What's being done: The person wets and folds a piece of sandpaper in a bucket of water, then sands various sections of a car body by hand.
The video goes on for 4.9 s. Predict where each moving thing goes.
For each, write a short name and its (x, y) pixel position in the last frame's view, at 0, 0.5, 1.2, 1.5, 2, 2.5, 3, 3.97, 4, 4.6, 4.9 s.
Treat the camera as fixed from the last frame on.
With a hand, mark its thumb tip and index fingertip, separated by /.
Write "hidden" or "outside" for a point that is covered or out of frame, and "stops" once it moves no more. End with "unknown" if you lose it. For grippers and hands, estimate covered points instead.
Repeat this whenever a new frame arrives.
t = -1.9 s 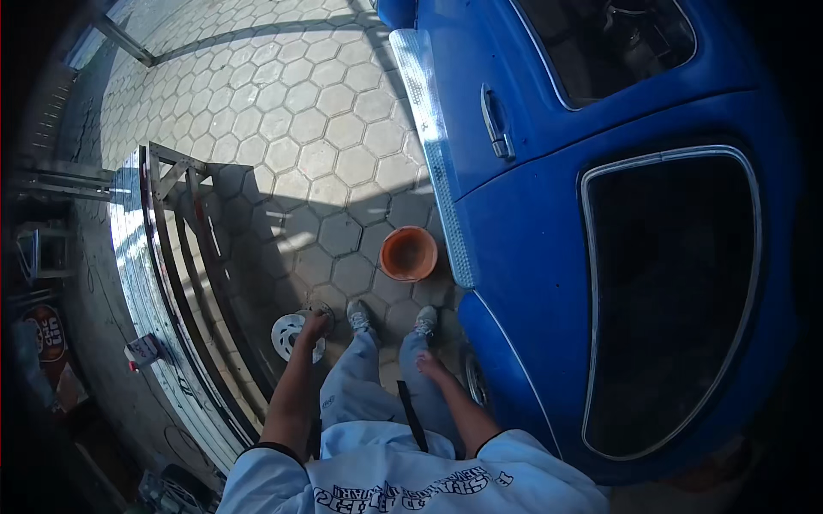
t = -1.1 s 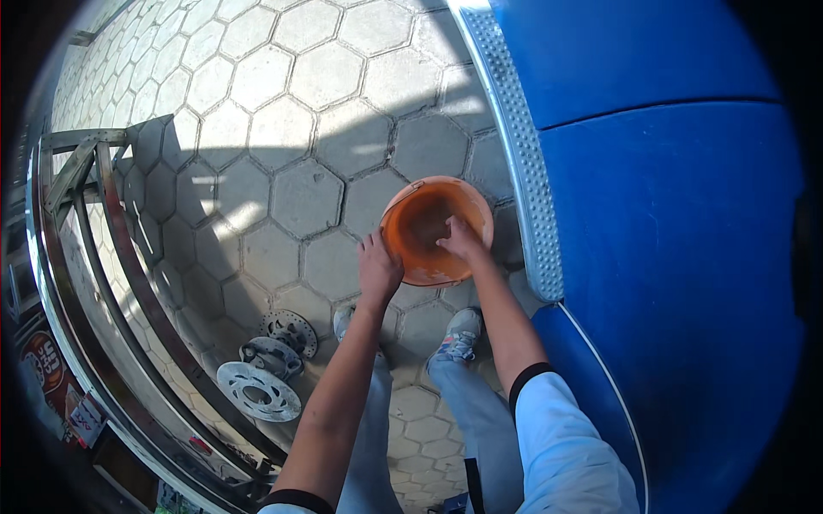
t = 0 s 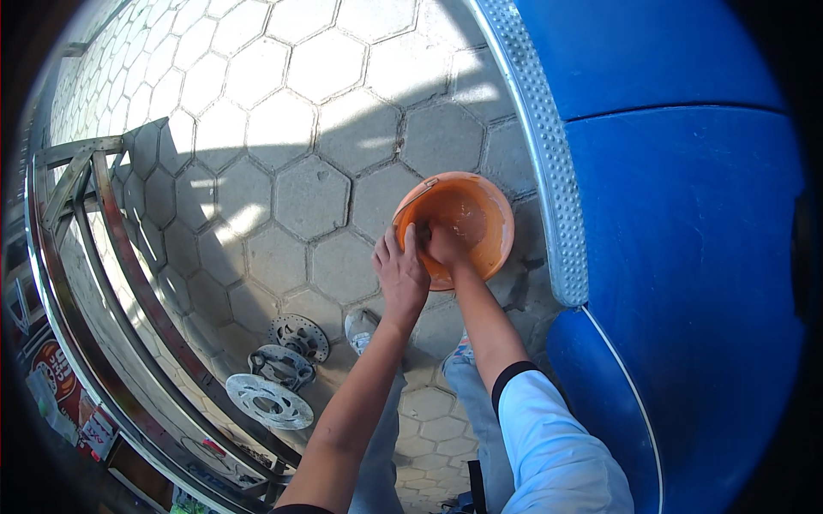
grey sandpaper sheet with yellow backing: (423, 234) (437, 222) (436, 227) (451, 235) (484, 261) (491, 300) (534, 362) (591, 414) (594, 414) (594, 387) (601, 405)
left hand: (412, 248)/(408, 226) (438, 217)/(430, 211) (421, 235)/(419, 234) (432, 240)/(424, 239) (475, 243)/(486, 249) (461, 291)/(485, 299) (534, 421)/(547, 359) (592, 448)/(583, 403) (592, 452)/(582, 400) (584, 429)/(560, 383) (612, 426)/(591, 404)
right hand: (427, 236)/(426, 223) (442, 222)/(441, 220) (445, 229)/(446, 220) (473, 245)/(479, 234) (496, 271)/(503, 253) (514, 356)/(527, 346) (521, 405)/(551, 390) (605, 421)/(583, 420) (608, 422)/(586, 420) (604, 416)/(585, 422) (594, 447)/(591, 435)

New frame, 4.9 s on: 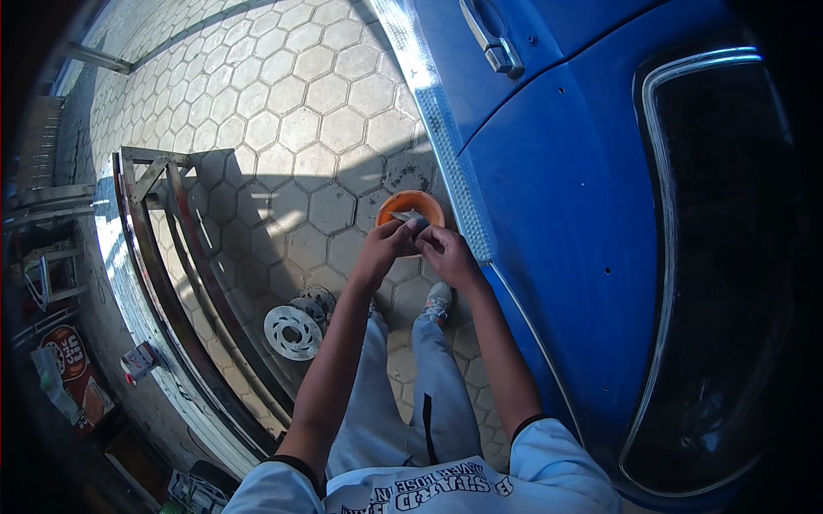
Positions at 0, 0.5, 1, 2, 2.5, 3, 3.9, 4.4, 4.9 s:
grey sandpaper sheet with yellow backing: (411, 224) (419, 229) (418, 222) (424, 234) (415, 220) (420, 219) (419, 227) (388, 230) (395, 246)
left hand: (410, 224)/(416, 232) (408, 217)/(418, 221) (406, 232)/(414, 216) (401, 251)/(400, 217) (398, 243)/(400, 228) (401, 241)/(405, 226) (382, 215)/(381, 217) (352, 195)/(351, 198) (389, 227)/(393, 213)
right hand: (419, 244)/(420, 243) (439, 254)/(442, 246) (418, 233)/(427, 223) (452, 235)/(438, 213) (413, 236)/(410, 236) (410, 242)/(413, 238) (465, 237)/(467, 243) (430, 227)/(431, 236) (469, 293)/(462, 267)

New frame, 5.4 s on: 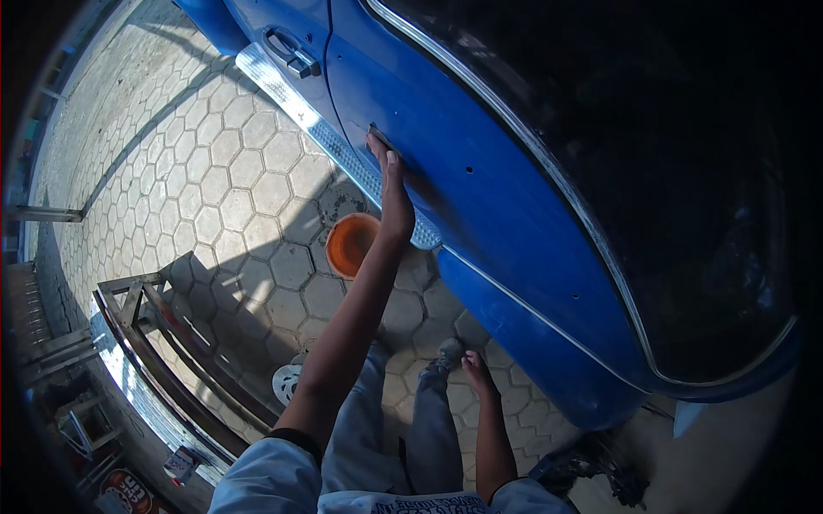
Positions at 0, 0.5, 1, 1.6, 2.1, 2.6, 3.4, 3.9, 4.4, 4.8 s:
grey sandpaper sheet with yellow backing: (378, 140) (375, 163) (354, 137) (356, 148) (331, 140) (347, 145) (377, 157) (367, 133) (335, 103) (335, 80)
left hand: (390, 151)/(370, 134) (364, 167)/(381, 159) (342, 138)/(352, 123) (365, 166)/(367, 144) (314, 131)/(350, 121) (324, 138)/(351, 133) (370, 156)/(370, 151) (381, 133)/(358, 125) (320, 94)/(340, 87) (361, 94)/(341, 71)
right hand: (462, 358)/(468, 351) (513, 339)/(535, 283) (436, 192)/(402, 156) (434, 196)/(407, 159) (426, 196)/(402, 157) (430, 203)/(407, 164) (438, 205)/(417, 164) (435, 199)/(414, 158) (427, 192)/(409, 164) (423, 194)/(408, 163)

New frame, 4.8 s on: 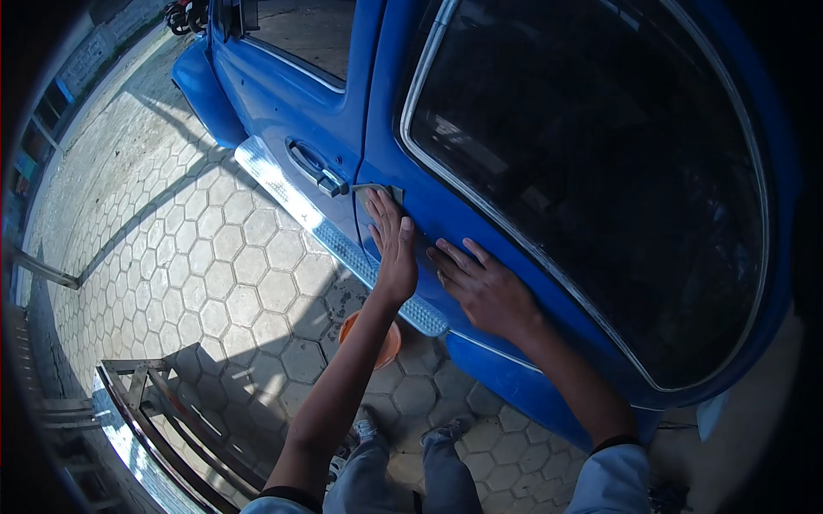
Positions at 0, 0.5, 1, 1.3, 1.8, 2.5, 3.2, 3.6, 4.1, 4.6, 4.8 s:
grey sandpaper sheet with yellow backing: (378, 200) (355, 158) (360, 160) (384, 176) (362, 143) (417, 215) (408, 205) (482, 272) (472, 257) (476, 252) (451, 236)
left hand: (405, 216)/(378, 190) (390, 175)/(361, 143) (399, 183)/(365, 150) (419, 204)/(386, 159) (397, 169)/(367, 133) (441, 259)/(421, 203) (433, 224)/(405, 182) (499, 310)/(479, 255) (494, 281)/(467, 234) (429, 262)/(419, 220) (363, 228)/(335, 190)
right hand: (456, 294)/(440, 269) (455, 293)/(442, 268) (456, 292)/(442, 268) (457, 294)/(444, 269) (459, 292)/(445, 269) (458, 296)/(444, 274) (521, 378)/(509, 351) (515, 388)/(501, 370) (513, 387)/(501, 368) (481, 306)/(455, 259) (470, 286)/(438, 254)

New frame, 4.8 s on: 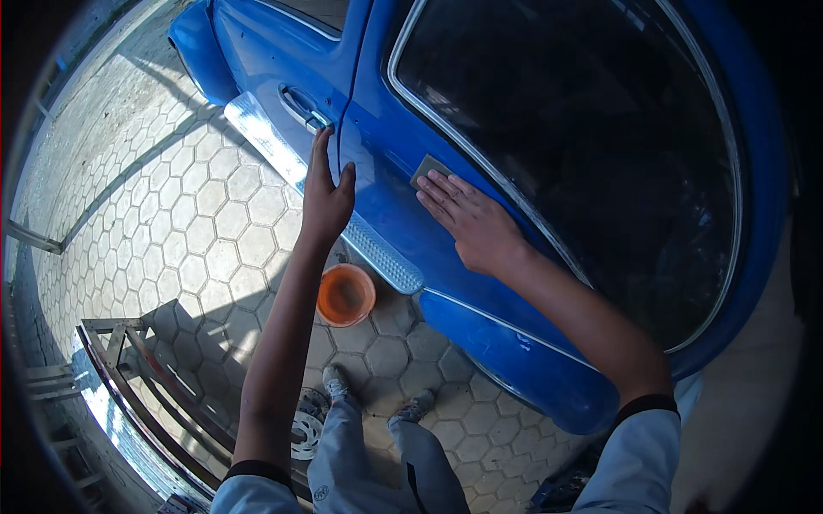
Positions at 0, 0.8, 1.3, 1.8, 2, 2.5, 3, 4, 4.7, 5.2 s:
grey sandpaper sheet with yellow backing: (433, 177) (384, 143) (466, 207) (415, 151) (410, 154) (426, 174) (418, 183) (506, 251) (546, 288) (526, 262)
left hand: (350, 164)/(327, 127) (331, 117)/(307, 92) (327, 113)/(307, 86) unknown
right hand: (449, 228)/(420, 194) (393, 187)/(376, 151) (471, 253)/(457, 213) (409, 200)/(403, 158) (405, 200)/(400, 158) (421, 209)/(409, 167) (389, 210)/(397, 164) (478, 277)/(500, 237) (504, 271)/(545, 262) (526, 266)/(538, 265)

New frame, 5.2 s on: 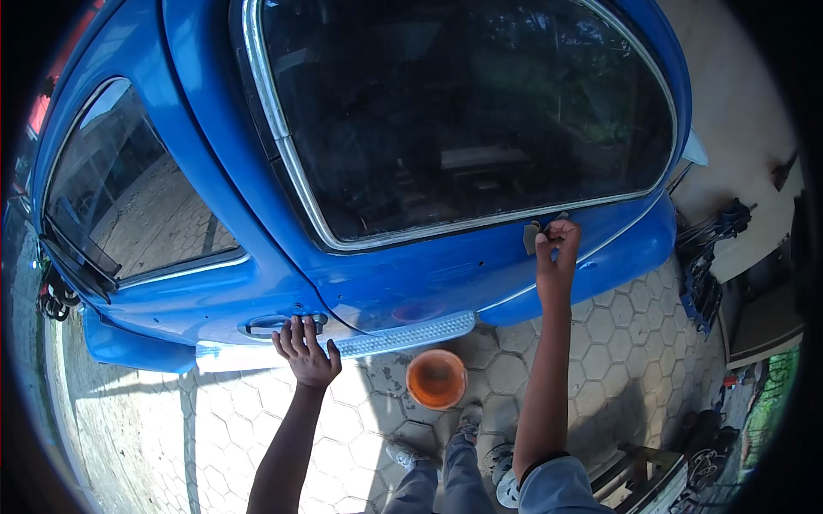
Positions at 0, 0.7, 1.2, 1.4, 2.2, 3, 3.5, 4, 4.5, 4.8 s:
grey sandpaper sheet with yellow backing: (539, 235) (562, 232) (520, 239) (544, 236) (384, 258) (417, 252) (441, 260) (463, 264) (489, 262) (420, 278)
left hand: (329, 342)/(303, 317) (331, 341)/(307, 316) (330, 343)/(309, 318) (336, 343)/(314, 318) (328, 345)/(307, 318) (238, 301)/(209, 296) (244, 300)/(214, 295) (286, 315)/(246, 302) (281, 322)/(245, 304) (278, 325)/(240, 307)
right hand: (541, 237)/(548, 228) (553, 240)/(552, 227) (517, 246)/(512, 239) (533, 241)/(538, 229) (396, 272)/(384, 266) (393, 268)/(383, 255) (428, 274)/(420, 255) (448, 277)/(439, 261) (483, 270)/(472, 258) (430, 293)/(418, 281)

